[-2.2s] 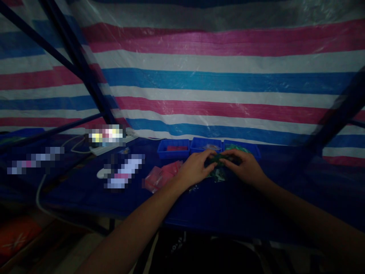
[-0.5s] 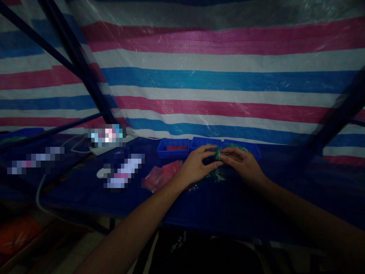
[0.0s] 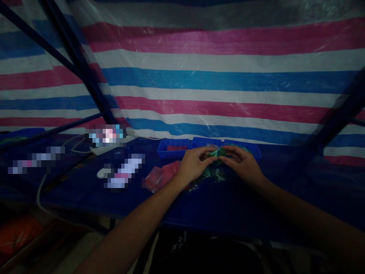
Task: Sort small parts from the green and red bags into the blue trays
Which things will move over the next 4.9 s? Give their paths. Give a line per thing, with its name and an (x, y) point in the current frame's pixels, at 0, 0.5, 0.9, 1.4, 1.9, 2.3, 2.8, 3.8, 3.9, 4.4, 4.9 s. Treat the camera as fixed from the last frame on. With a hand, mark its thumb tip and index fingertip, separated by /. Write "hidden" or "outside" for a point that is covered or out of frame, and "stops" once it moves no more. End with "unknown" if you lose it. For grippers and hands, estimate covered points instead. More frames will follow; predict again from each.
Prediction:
small green plastic bag: (217, 153) (223, 154) (216, 154) (214, 152) (214, 154) (218, 150) (232, 129) (236, 146) stops
small clear plastic bag: hidden hidden hidden hidden hidden hidden hidden hidden hidden (200, 170) (209, 162)
left hand: (217, 159)/(218, 151) (219, 159)/(220, 149) (216, 157)/(218, 152) (221, 160)/(216, 157) (215, 160)/(219, 158) (214, 156)/(216, 150) (220, 176)/(219, 167) (207, 167)/(206, 160) (200, 182)/(200, 164) (198, 177)/(205, 167) (207, 162)/(215, 158)
right hand: (221, 159)/(223, 150) (225, 154)/(227, 152) (225, 158)/(222, 158) (225, 158)/(222, 157) (225, 158)/(221, 155) (226, 156)/(221, 153) (229, 150)/(230, 129) (225, 160)/(218, 154) (219, 170)/(212, 160) (213, 182)/(205, 175) (216, 168)/(213, 160)

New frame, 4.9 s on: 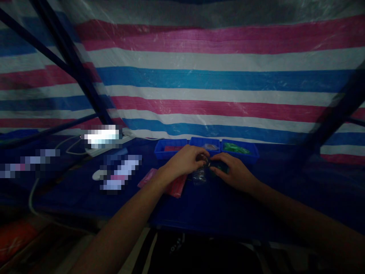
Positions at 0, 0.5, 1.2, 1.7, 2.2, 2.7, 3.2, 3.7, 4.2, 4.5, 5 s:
small clear plastic bag: (207, 163) (209, 162) (212, 155) (214, 156) (214, 156) (217, 156) (222, 153) (213, 154) (186, 137) (188, 137) (203, 163)
left hand: (204, 163)/(212, 158) (206, 162)/(212, 153) (214, 157)/(217, 146) (213, 158)/(214, 150) (213, 158)/(215, 159) (194, 144)/(196, 144) (187, 167)/(192, 166) (204, 161)/(206, 160) (186, 139)/(185, 140) (185, 140)/(185, 139) (191, 159)/(195, 162)
right hand: (213, 169)/(210, 161) (213, 165)/(213, 159) (215, 162)/(216, 155) (217, 158)/(218, 155) (217, 159)/(215, 157) (222, 152)/(220, 152) (225, 150)/(226, 146) (220, 152)/(223, 152) (194, 200)/(184, 184) (202, 193)/(192, 185) (212, 169)/(208, 165)

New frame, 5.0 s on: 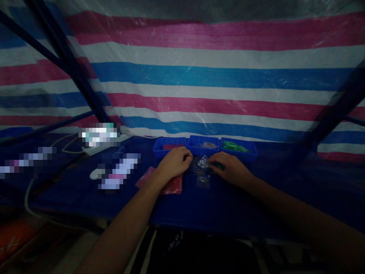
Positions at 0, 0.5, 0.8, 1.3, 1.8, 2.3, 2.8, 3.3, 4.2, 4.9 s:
small clear plastic bag: (201, 162) (209, 157) (209, 158) (212, 162) (212, 161) (211, 155) (209, 154) (208, 152) (207, 149) (205, 148)
left hand: (190, 158)/(194, 161) (207, 157)/(209, 156) (209, 160)/(211, 159) (214, 168)/(216, 167) (214, 168)/(214, 166) (213, 161)/(213, 158) (208, 154)/(212, 153) (209, 159)/(205, 154) (206, 155)/(200, 148) (199, 153)/(199, 149)
right hand: (211, 168)/(207, 164) (215, 159)/(220, 154) (212, 163)/(216, 155) (215, 168)/(214, 158) (214, 167)/(213, 158) (215, 158)/(215, 155) (214, 163)/(210, 160) (215, 158)/(216, 148) (215, 160)/(212, 156) (211, 164)/(205, 159)

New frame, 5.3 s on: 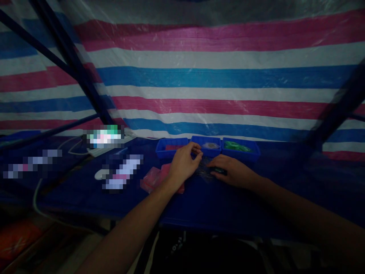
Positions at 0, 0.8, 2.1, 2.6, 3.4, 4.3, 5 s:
small clear plastic bag: (205, 169) (210, 157) (213, 152) (213, 156) (209, 158) (214, 156) (210, 156)
left hand: (201, 154)/(202, 149) (208, 158)/(213, 159) (209, 155)/(212, 155) (210, 156)/(214, 153) (209, 161)/(207, 151) (215, 158)/(218, 159) (209, 159)/(211, 159)
right hand: (213, 175)/(206, 169) (217, 159)/(217, 151) (219, 154)/(219, 148) (217, 160)/(215, 158) (216, 161)/(214, 155) (217, 160)/(214, 157) (218, 160)/(210, 158)

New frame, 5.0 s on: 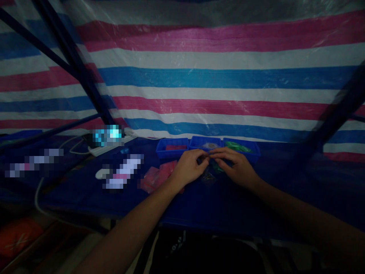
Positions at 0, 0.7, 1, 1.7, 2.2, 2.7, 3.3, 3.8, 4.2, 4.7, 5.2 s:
small clear plastic bag: (210, 156) (211, 146) (211, 146) (211, 146) hidden hidden hidden hidden hidden hidden hidden
small clear plastic bag: hidden (208, 172) (208, 169) (213, 160) (213, 155) (213, 153) (212, 155) (213, 156) (210, 163) (212, 158) (213, 157)
left hand: (209, 159)/(211, 159) (207, 156)/(206, 144) (207, 156)/(208, 149) (213, 162)/(215, 159) (212, 161)/(213, 157) (211, 161)/(212, 153) (212, 161)/(211, 152) (213, 160)/(214, 157) (209, 154)/(213, 154) (214, 165)/(213, 150) (211, 160)/(210, 146)
right hand: (218, 160)/(210, 158) (216, 166)/(210, 160) (215, 171)/(208, 166) (218, 159)/(217, 155) (217, 161)/(215, 153) (217, 159)/(217, 152) (216, 161)/(216, 154) (218, 161)/(216, 157) (214, 170)/(209, 160) (215, 161)/(214, 153) (216, 161)/(218, 154)

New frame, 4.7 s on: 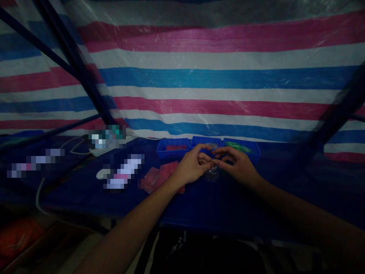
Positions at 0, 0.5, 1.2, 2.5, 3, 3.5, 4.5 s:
small clear plastic bag: (213, 158) (213, 157) (211, 151) (207, 145) stops
small clear plastic bag: hidden hidden hidden (208, 174) (206, 172) (211, 160) (214, 157)
left hand: (215, 165)/(213, 150) (212, 160)/(210, 146) (214, 160)/(217, 159) (203, 147)/(201, 139) (202, 147)/(202, 139) (211, 158)/(213, 150) (214, 159)/(215, 160)
right hand: (216, 162)/(215, 153) (217, 161)/(218, 154) (218, 163)/(214, 156) (213, 163)/(210, 145) (211, 185)/(205, 169) (217, 166)/(211, 163) (217, 161)/(218, 150)

